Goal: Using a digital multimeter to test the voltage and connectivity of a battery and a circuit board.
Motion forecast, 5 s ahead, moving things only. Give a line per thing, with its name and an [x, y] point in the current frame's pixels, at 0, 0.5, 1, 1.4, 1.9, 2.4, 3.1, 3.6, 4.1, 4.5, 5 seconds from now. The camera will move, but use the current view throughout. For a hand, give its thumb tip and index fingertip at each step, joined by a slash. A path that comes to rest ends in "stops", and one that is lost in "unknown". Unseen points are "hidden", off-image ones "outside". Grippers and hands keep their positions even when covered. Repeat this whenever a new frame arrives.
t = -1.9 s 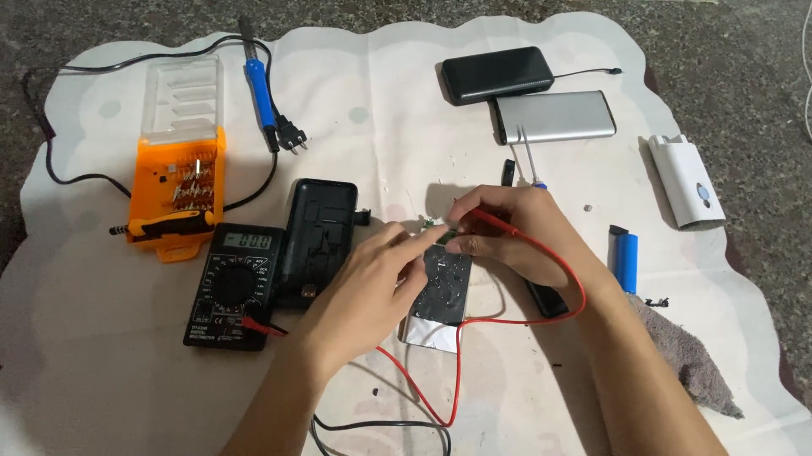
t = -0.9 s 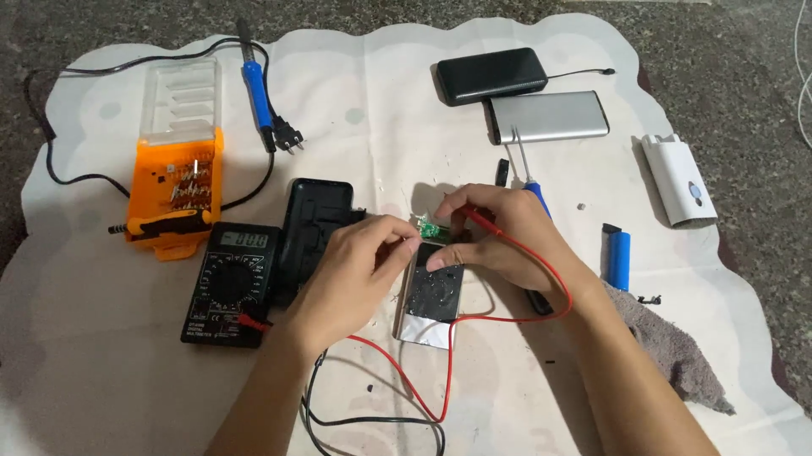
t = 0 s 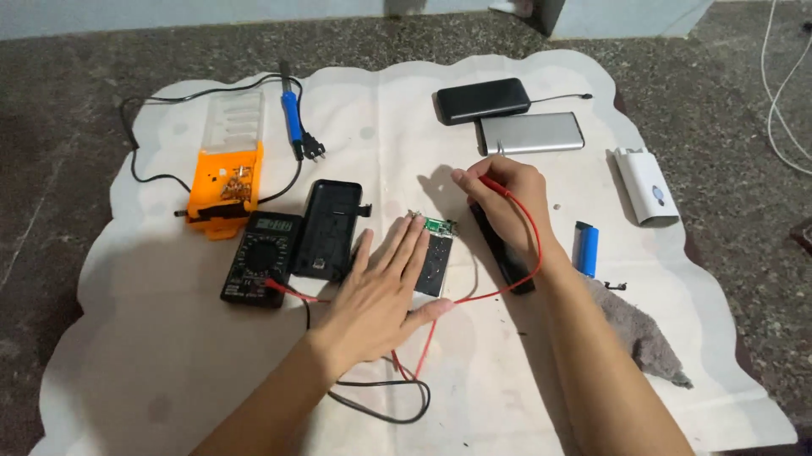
red test probe with lead: [490, 184] [498, 178] [495, 183] [490, 186] [484, 190] [481, 190] [495, 210] [480, 389] [460, 353] [473, 274] [463, 250]
black test probe with lead: hidden [364, 270] [364, 270] [364, 270] [364, 270] [364, 270] [364, 270] [364, 270] [364, 270] [368, 281] [395, 270]
flat battery with green circuit board: [433, 261] [416, 304] stops
left hand: [451, 304]/[425, 231] [414, 309]/[408, 264] [401, 323]/[393, 285] [420, 300]/[402, 276] [420, 301]/[403, 282] [425, 292]/[408, 261] [384, 294]/[379, 258] [385, 391]/[374, 365] [364, 392]/[348, 360] [366, 347]/[348, 321] [378, 323]/[374, 300]
right hand: [457, 170]/[462, 180] [465, 168]/[471, 180] [463, 173]/[467, 184] [459, 179]/[464, 189] [457, 183]/[459, 193] [454, 187]/[457, 195] [509, 230]/[486, 193] [497, 422]/[491, 407] [470, 363]/[463, 349] [482, 283]/[482, 276] [471, 252]/[468, 246]

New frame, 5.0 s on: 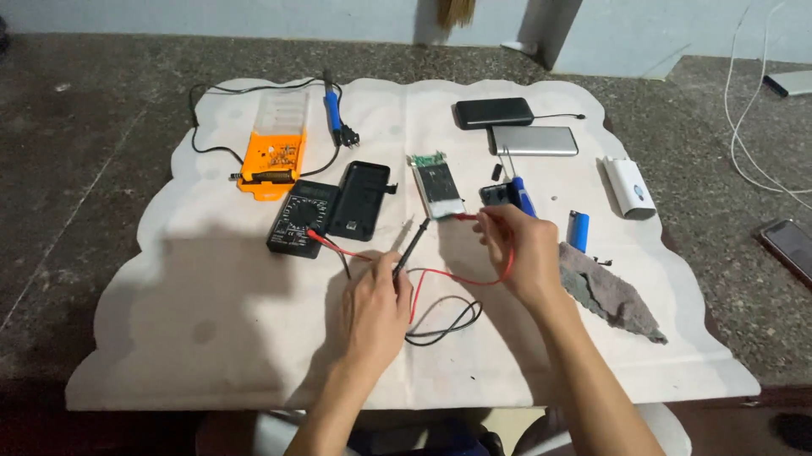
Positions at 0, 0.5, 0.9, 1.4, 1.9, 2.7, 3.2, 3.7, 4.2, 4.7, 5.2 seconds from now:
red test probe with lead: [476, 218] [472, 173] [465, 146] [454, 154] [452, 146] [460, 143] [462, 149] stops
black test probe with lead: [411, 246] [403, 202] [402, 174] [402, 178] [399, 180] [393, 178] [393, 177] [387, 175] [384, 173] [387, 179] [404, 185]
left hand: [401, 272]/[398, 255] [406, 203]/[404, 194] [408, 168]/[405, 162] [410, 167]/[405, 161] [404, 171]/[400, 165] [403, 170]/[401, 166] [393, 167]/[394, 164] [389, 163]/[390, 159] [385, 163]/[386, 158] [388, 168]/[388, 163] [405, 181]/[405, 184]
right hand: [483, 219]/[479, 216] [486, 176]/[477, 172] [476, 152]/[472, 153] [460, 156]/[456, 155] [461, 153]/[456, 153] [474, 148]/[467, 146] stops

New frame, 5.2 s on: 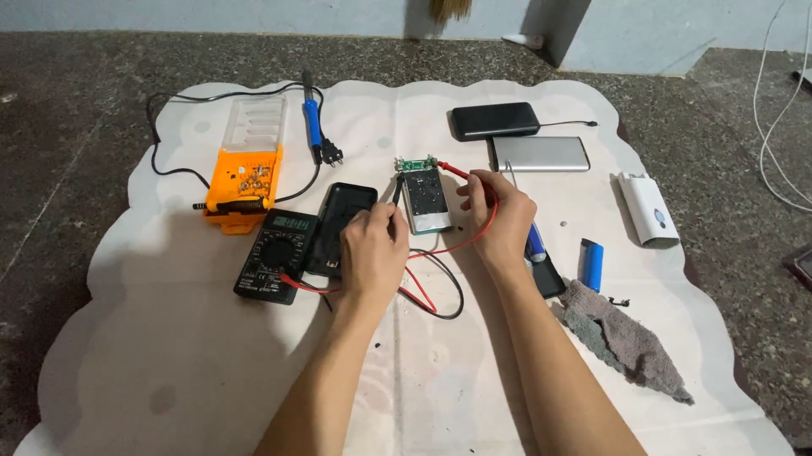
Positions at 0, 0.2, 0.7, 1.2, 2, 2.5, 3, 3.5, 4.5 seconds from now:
black digital multimeter: [277, 255] [277, 255] [277, 255] [285, 260] [349, 215] [367, 185] [371, 172] stops
black test probe with lead: [396, 198] [395, 197] [270, 199] [220, 259] [294, 219] [321, 181] [380, 136] [376, 148] [369, 155]
left hand: [393, 211]/[393, 214] [392, 211]/[391, 212] [284, 216]/[286, 196] [306, 299]/[262, 274] [370, 249]/[315, 225] [399, 210]/[334, 192] [376, 178]/[366, 146] [363, 173]/[353, 161] [360, 201]/[361, 152]

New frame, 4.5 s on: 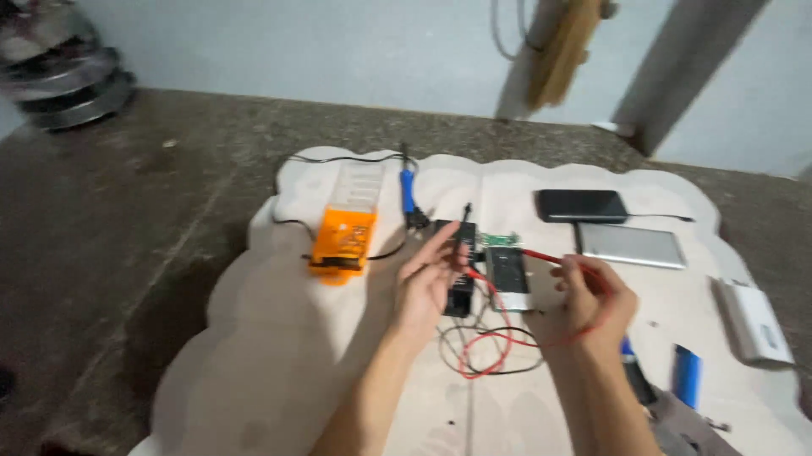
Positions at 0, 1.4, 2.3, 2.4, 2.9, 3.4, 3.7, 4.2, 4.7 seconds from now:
red test probe with lead: [548, 258] [551, 236] [548, 241] [548, 242] [547, 241] [549, 241] [549, 243] [549, 242] [550, 301]
black test probe with lead: [462, 231] [483, 242] [484, 245] [484, 246] [497, 257] [484, 243] [490, 248] [469, 257] [483, 254]
left hand: [448, 271]/[453, 226] [486, 244]/[489, 235] [492, 251]/[496, 241] [491, 251]/[496, 241] [497, 267]/[501, 252] [486, 249]/[486, 240] [493, 254]/[493, 245] [480, 246]/[480, 240] [495, 249]/[497, 244]
right hand: [560, 260]/[561, 257] [570, 228]/[561, 233] [575, 234]/[564, 239] [575, 235]/[564, 239] [576, 234]/[564, 238] [577, 235]/[565, 239] [577, 236]/[565, 240] [579, 235]/[566, 240] [542, 248]/[530, 244]

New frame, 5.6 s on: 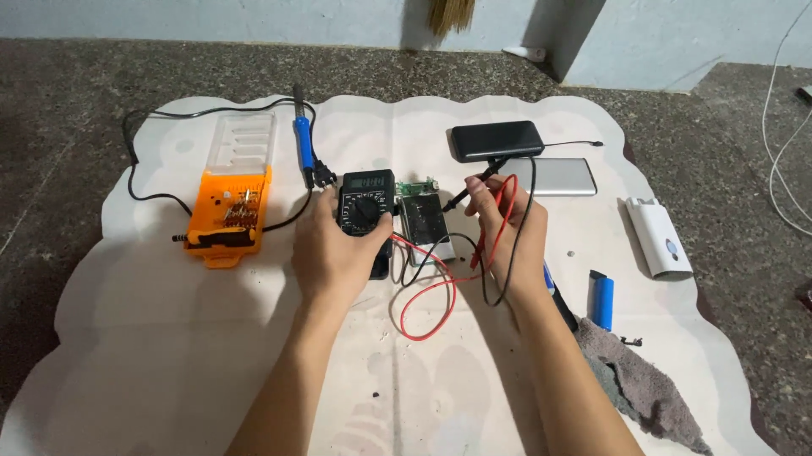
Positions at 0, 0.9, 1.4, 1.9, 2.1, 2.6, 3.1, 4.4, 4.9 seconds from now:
black digital multimeter: [365, 208] [367, 205] [375, 215] [375, 217] [375, 214] [343, 199] [351, 225] [287, 172] [414, 206]
red test probe with lead: [482, 244] [470, 246] [451, 240] [466, 251] [455, 261] [479, 267] [490, 270] [462, 237] [478, 262]
black test probe with lead: [473, 185] [468, 194] [472, 198] [471, 209] [452, 215] [466, 204] [461, 200] [456, 192] [467, 162]
black power bank shell with built-in cables: [379, 263] [379, 263] [379, 263] [377, 245] [376, 238] [374, 223] [378, 226] [321, 169] [457, 185]
left hand: [389, 218]/[331, 192] [388, 230]/[339, 191] [371, 209]/[339, 190] [397, 263]/[358, 186] [401, 253]/[356, 188] [373, 232]/[321, 181] [378, 261]/[323, 194] [325, 210]/[258, 149] [442, 255]/[394, 173]
right hand: [472, 179]/[468, 182] [459, 186]/[464, 205] [474, 185]/[469, 202] [465, 193]/[452, 205] [448, 198]/[433, 214] [462, 192]/[454, 212] [455, 196]/[450, 217] [455, 198]/[449, 217] [474, 185]/[459, 175]

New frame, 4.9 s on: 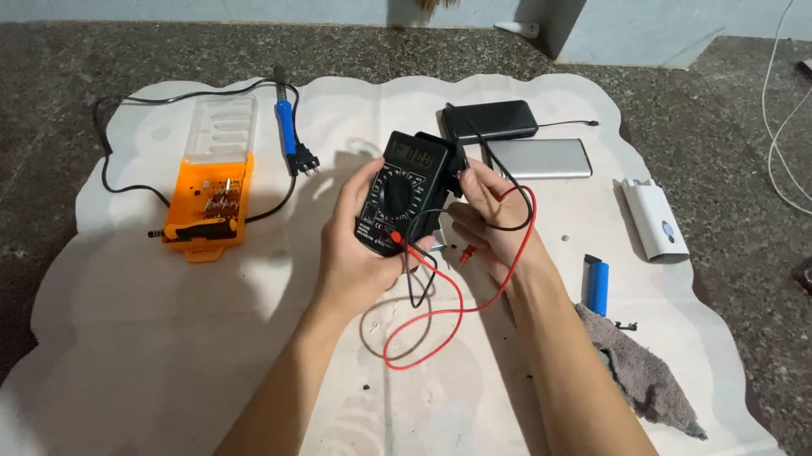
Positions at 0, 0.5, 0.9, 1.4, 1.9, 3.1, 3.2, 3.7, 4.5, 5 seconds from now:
black digital multimeter: [400, 194] [407, 203] [389, 186] [303, 149] [378, 194] [335, 208] stops
red test probe with lead: [469, 251] [474, 251] [485, 252] [501, 242] [506, 235] [440, 215] [446, 216] [452, 212] [446, 224] [443, 212]
black test probe with lead: [457, 146] [452, 146] [470, 158] [494, 203] [496, 204] [384, 214] [386, 218] [397, 204] [377, 218] [382, 223]
black power bank shell with built-in cables: [444, 171] [430, 206] [423, 214] [455, 150] [457, 138] [400, 111] stops
left hand: [431, 245]/[379, 159] [419, 241]/[398, 183] [374, 187]/[391, 183] [313, 173]/[280, 145] [386, 238]/[360, 168] [389, 235]/[386, 185] [392, 235]/[396, 194] [380, 194]/[389, 180] [372, 205]/[381, 217] [398, 229]/[407, 215]
right hand: [463, 170]/[448, 160] [453, 175]/[447, 166] [453, 167]/[458, 185] [510, 161]/[508, 181] [492, 173]/[498, 161] [403, 223]/[388, 206] [402, 227]/[387, 209] [411, 221]/[401, 205] [414, 252]/[407, 241] [409, 243]/[407, 227]

